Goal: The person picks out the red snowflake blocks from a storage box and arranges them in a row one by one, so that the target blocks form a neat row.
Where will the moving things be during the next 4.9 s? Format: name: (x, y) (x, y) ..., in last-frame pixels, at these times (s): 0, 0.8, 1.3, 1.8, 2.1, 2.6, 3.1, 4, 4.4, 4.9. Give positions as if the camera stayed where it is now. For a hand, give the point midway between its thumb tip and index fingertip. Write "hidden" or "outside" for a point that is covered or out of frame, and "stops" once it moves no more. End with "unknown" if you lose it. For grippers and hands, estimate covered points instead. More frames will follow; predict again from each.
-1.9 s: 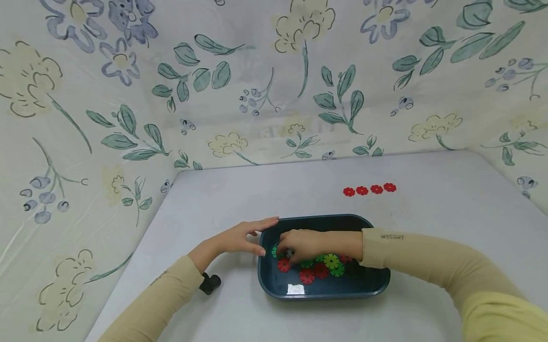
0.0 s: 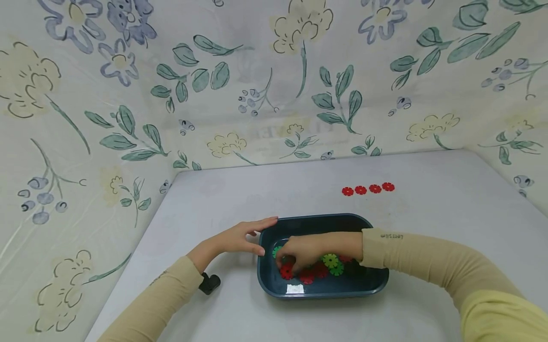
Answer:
red snowflake block: (287, 272) (293, 234) (313, 208) (331, 183) (337, 180) (335, 185) (336, 192) stops
right hand: (279, 274) (287, 235) (307, 208) (325, 184) (330, 181) (329, 185) (331, 192) (329, 194) (330, 187) (342, 187)

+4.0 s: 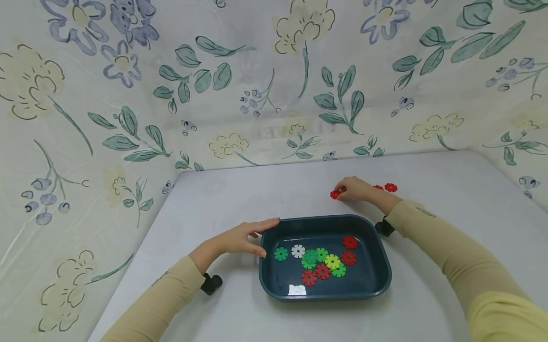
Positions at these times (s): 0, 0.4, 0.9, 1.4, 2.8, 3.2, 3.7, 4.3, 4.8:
right hand: (331, 195) (332, 188) (344, 188) (342, 193) (358, 200) (353, 222) (326, 236) (297, 267) (299, 284)

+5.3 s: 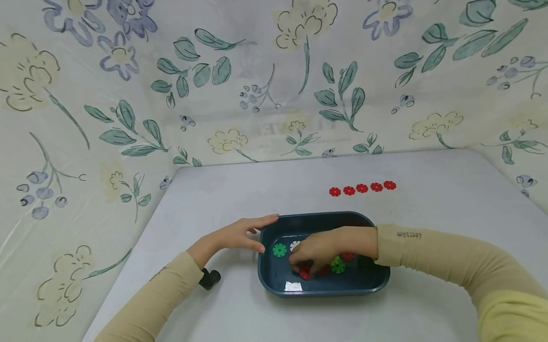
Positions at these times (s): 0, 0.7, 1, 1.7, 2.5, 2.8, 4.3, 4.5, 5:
red snowflake block: (306, 274) (301, 268) (300, 248) (314, 173) (324, 182) (324, 189) stops
right hand: (299, 277) (295, 271) (292, 250) (307, 174) (317, 182) (316, 189) (316, 194) stops

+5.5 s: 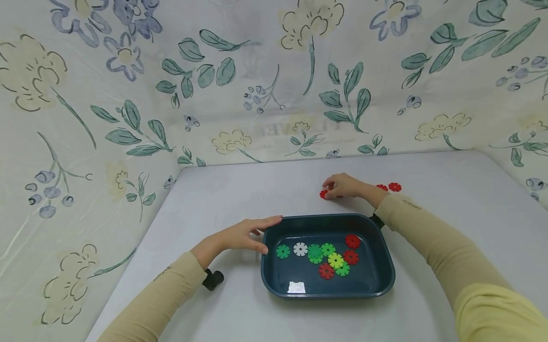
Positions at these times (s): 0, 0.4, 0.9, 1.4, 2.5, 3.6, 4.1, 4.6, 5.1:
red snowflake block: (327, 272) (327, 272) (327, 272) (327, 272) (327, 272) (314, 269) (310, 269) (302, 246) (304, 190)
right hand: (318, 191) (327, 176) (327, 190) (315, 241) (311, 272) (306, 271) (302, 274) (293, 248) (299, 192)

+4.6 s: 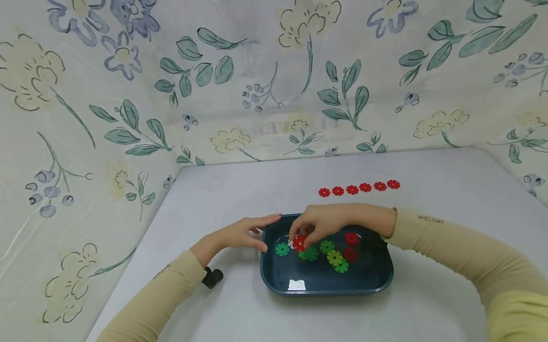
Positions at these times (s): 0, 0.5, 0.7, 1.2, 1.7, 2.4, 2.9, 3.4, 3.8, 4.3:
red snowflake block: (301, 243) (303, 188) (304, 179) (306, 179) (307, 186) (308, 195) stops
right hand: (292, 246) (297, 189) (298, 181) (300, 180) (302, 187) (303, 195) (305, 195) (305, 195) (302, 187) (326, 163)

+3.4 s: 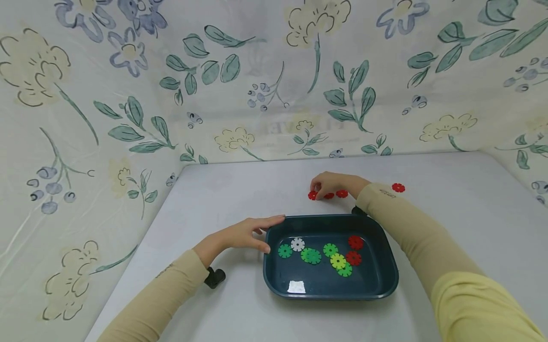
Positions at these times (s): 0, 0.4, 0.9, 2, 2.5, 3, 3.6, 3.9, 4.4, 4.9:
red snowflake block: (354, 258) (354, 258) (354, 258) (354, 258) (354, 258) (354, 258) (355, 259) (355, 259) (353, 261) (345, 244)
left hand: (274, 234) (273, 234) (273, 234) (272, 232) (296, 209) (353, 245) (354, 259) (353, 256) (349, 263) (341, 253)
right hand: (309, 196) (306, 188) (332, 164) (377, 257) stops

